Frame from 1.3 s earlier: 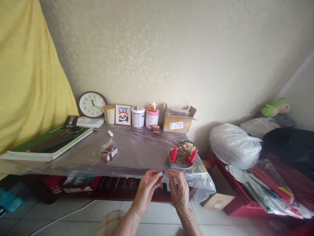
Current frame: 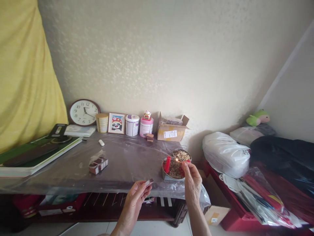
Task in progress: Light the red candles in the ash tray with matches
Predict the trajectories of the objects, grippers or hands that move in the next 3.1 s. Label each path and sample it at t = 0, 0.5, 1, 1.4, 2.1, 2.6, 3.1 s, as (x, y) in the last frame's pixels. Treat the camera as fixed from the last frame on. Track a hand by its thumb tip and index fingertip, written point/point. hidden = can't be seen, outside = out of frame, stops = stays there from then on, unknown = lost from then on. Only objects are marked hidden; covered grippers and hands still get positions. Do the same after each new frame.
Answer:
wooden matchstick: (179, 161) (174, 158) stops
right hand: (184, 164)/(183, 165) (179, 160)/(177, 160) (177, 158)/(176, 159) stops

